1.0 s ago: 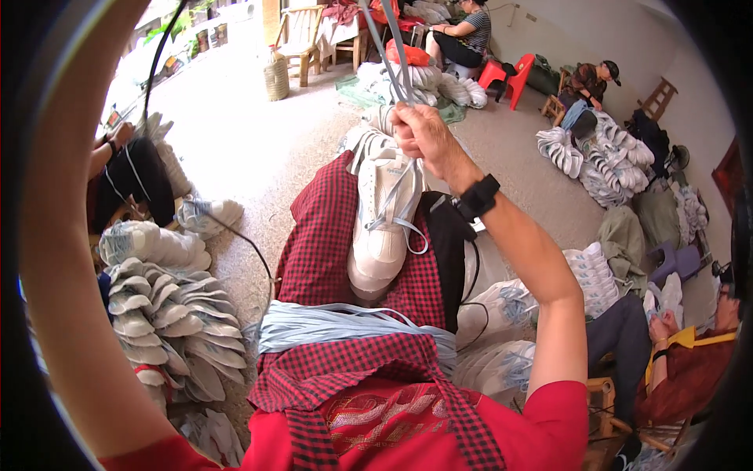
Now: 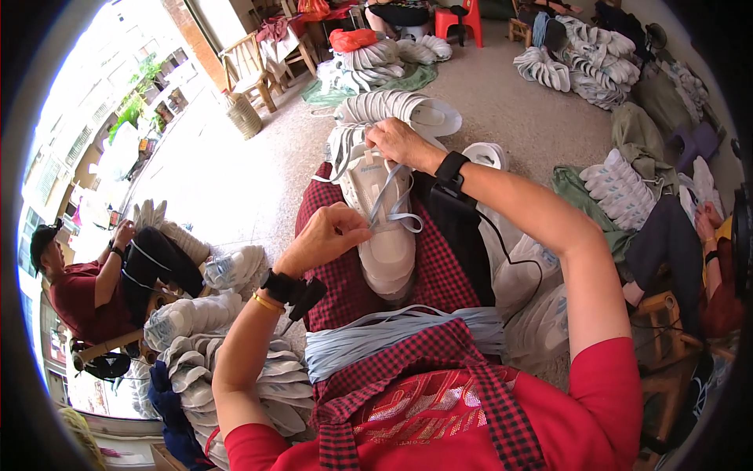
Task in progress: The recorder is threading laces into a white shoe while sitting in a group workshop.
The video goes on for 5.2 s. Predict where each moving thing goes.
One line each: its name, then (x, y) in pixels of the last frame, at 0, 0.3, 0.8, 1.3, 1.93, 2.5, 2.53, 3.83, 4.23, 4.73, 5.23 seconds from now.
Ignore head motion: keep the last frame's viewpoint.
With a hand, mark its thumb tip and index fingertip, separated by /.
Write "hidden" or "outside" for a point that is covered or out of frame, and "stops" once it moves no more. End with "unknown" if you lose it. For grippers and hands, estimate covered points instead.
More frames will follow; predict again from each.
light blue shoelace: (386, 203) (381, 203) (393, 145) (388, 157) (387, 151) (361, 165) (364, 151) (379, 213) (388, 214) (361, 253) (335, 400)
left hand: (368, 236)/(363, 229) (392, 268)/(397, 249) (381, 233)/(379, 223) (378, 223)/(374, 218) (382, 231)/(367, 217) (386, 210)/(386, 201) (392, 211)/(392, 201) (310, 205)/(309, 194) (318, 228)/(319, 220) (85, 293)/(83, 277) (58, 365)/(53, 359)
right hand: (367, 136)/(373, 146) (351, 127)/(357, 125) (311, 36)/(316, 33) (306, 51)/(314, 60) (297, 29)/(298, 23) (149, 29)/(150, 88) outside/(141, 56) (446, 188)/(434, 173) (456, 200)/(457, 197) (693, 108)/(687, 100) unknown

